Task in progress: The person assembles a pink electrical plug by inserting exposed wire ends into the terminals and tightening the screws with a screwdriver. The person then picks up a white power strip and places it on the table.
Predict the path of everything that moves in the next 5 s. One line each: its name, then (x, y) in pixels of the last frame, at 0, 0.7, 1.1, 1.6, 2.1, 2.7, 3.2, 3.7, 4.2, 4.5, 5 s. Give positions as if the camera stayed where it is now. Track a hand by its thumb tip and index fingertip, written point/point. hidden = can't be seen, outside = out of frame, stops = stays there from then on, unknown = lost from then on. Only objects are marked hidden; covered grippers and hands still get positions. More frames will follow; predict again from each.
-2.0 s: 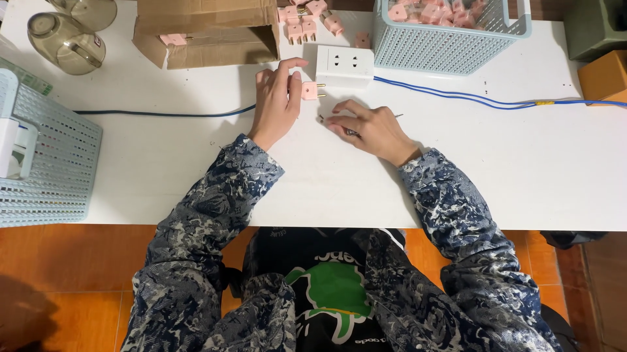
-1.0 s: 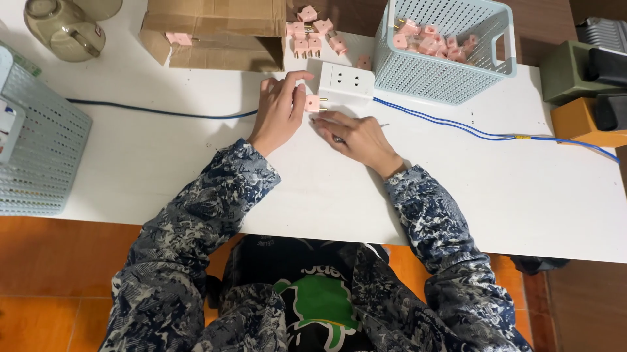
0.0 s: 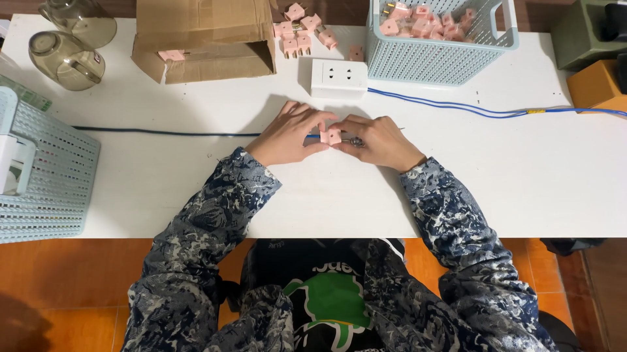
pink plug cover: (331, 136) (337, 129) (354, 117) stops
clear-handled screwdriver: (359, 141) (368, 133) (374, 120) (382, 99) (359, 115) (353, 122) (351, 117) (349, 119) (353, 120) stops
left hand: (327, 146)/(335, 118) (325, 151)/(331, 114) (332, 153)/(336, 134) (338, 151)/(336, 143) stops
right hand: (336, 145)/(334, 128) (337, 138)/(335, 124) (360, 116)/(353, 111) (368, 104)/(365, 83) (357, 119)/(352, 101) (345, 129)/(350, 107) (349, 119)/(349, 97) (350, 122)/(344, 106) (348, 125)/(345, 106) (351, 124)/(348, 105) (352, 121)/(355, 103)

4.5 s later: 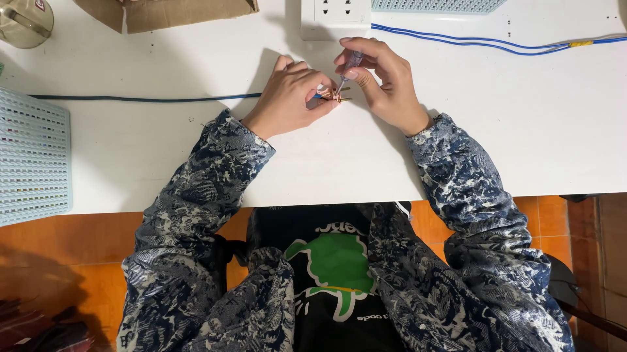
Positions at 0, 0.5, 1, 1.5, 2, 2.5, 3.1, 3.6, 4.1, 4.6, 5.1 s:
clear-handled screwdriver: (351, 66) (353, 62) (376, 40) (369, 43) (352, 59) (349, 62) (342, 72) (344, 68) (343, 59) (337, 67) (353, 65)
dark blue cable: (174, 100) (175, 100) (172, 99) (172, 99) (176, 98) (174, 99) (179, 102) (175, 103) (179, 93) (190, 101) (190, 103)
left hand: (338, 102)/(327, 95) (339, 100)/(329, 94) (288, 70)/(288, 62) (306, 85)/(302, 68) (325, 103)/(325, 98) (326, 104)/(323, 102) (328, 104)/(323, 103) (324, 104)/(321, 103) (326, 101)/(323, 98) (325, 102)/(327, 102) (330, 104)/(326, 103)
right hand: (348, 70)/(344, 45) (349, 66)/(352, 42) (378, 36)/(394, 5) (367, 41)/(382, 10) (346, 66)/(353, 38) (344, 70)/(346, 45) (341, 73)/(333, 51) (341, 68)/(339, 46) (336, 65)/(333, 42) (339, 72)/(331, 54) (351, 71)/(341, 46)

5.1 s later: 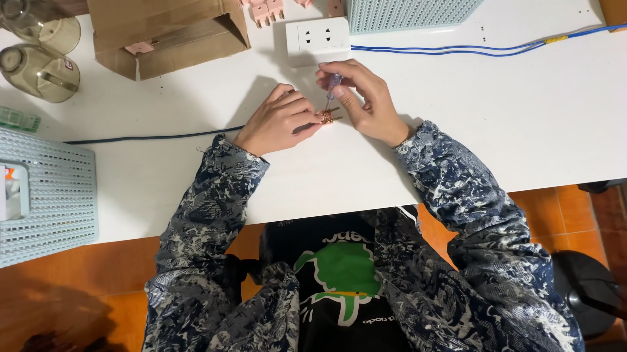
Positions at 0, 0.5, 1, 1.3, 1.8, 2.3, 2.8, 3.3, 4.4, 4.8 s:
right hand: (333, 91)/(322, 69) (326, 91)/(319, 72) (328, 88)/(321, 69) (326, 90)/(323, 66) (324, 98)/(322, 72) (318, 108)/(320, 82) (321, 103)/(314, 82) (324, 93)/(314, 71) (327, 97)/(317, 77) (325, 98)/(316, 81)

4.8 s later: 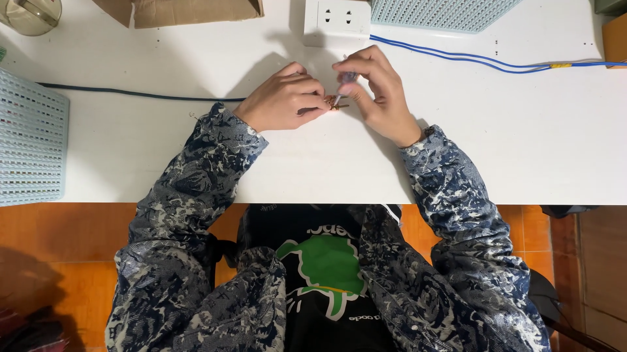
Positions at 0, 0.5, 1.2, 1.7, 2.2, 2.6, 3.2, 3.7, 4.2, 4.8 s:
clear-handled screwdriver: (346, 80) (347, 82) (356, 97) stops
left hand: (328, 105)/(324, 111) (328, 106)/(324, 112) (326, 108)/(323, 108) (326, 108)/(324, 102) (326, 109)/(325, 100) (327, 105)/(325, 99) (321, 102)/(325, 102) (320, 101)/(320, 106) (320, 101)/(322, 104) (324, 111)/(323, 101)
right hand: (343, 85)/(336, 66) (344, 84)/(335, 62) (333, 107)/(341, 96) (337, 111)/(342, 102) (338, 110)/(339, 101) (336, 115)/(338, 90) (337, 118)/(340, 97) (336, 118)/(340, 92) (338, 117)/(341, 96) (336, 101)/(340, 94)

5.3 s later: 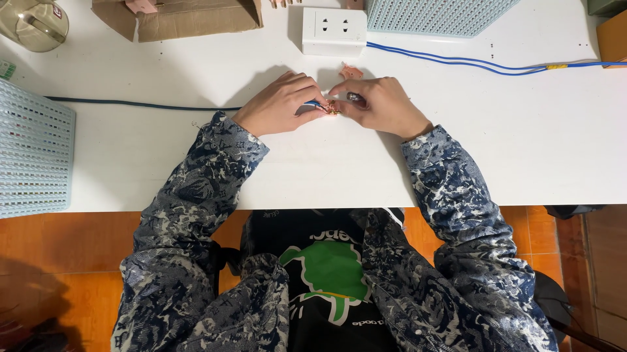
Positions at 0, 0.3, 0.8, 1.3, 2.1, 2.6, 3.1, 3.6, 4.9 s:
clear-handled screwdriver: (357, 98) (353, 105) (356, 100) (355, 100) (355, 102) (352, 100) (352, 93) (365, 71) (355, 78)
dark blue cable: (181, 108) (179, 109) (179, 108) (180, 108) (182, 114) (172, 117) stops
left hand: (324, 114)/(322, 106) (323, 115)/(321, 106) (322, 112)/(321, 104) (320, 106)/(323, 106) (305, 102)/(320, 91) (276, 83)/(287, 72) (308, 96)/(310, 82) (335, 111)/(330, 99) (335, 112)/(327, 105)
right hand: (336, 104)/(336, 95) (332, 113)/(336, 105) (333, 116)/(337, 95) (332, 118)/(337, 99) (333, 118)/(336, 101) (331, 115)/(336, 94) (342, 109)/(340, 91) (351, 76)/(348, 48) (361, 78)/(347, 55)

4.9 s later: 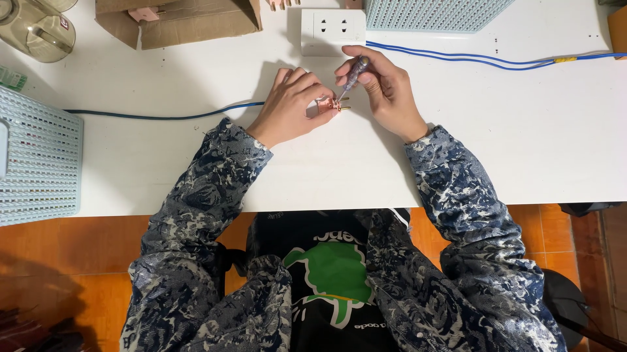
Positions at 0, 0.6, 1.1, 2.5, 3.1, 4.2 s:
pink plug cover: hidden hidden hidden (350, 73) (332, 87) (329, 103)
clear-handled screwdriver: (354, 74) (345, 81) (346, 76) (374, 72) (358, 78) (352, 99)
left hand: (336, 109)/(328, 102) (336, 110)/(324, 102) (337, 109)/(327, 98) (317, 75)/(316, 60) (325, 79)/(326, 79) (301, 83)/(294, 82)
right hand: (360, 74)/(345, 51) (341, 85)/(338, 61) (345, 77)/(336, 58) (344, 78)/(358, 60) (334, 88)/(334, 74) (336, 114)/(328, 95)

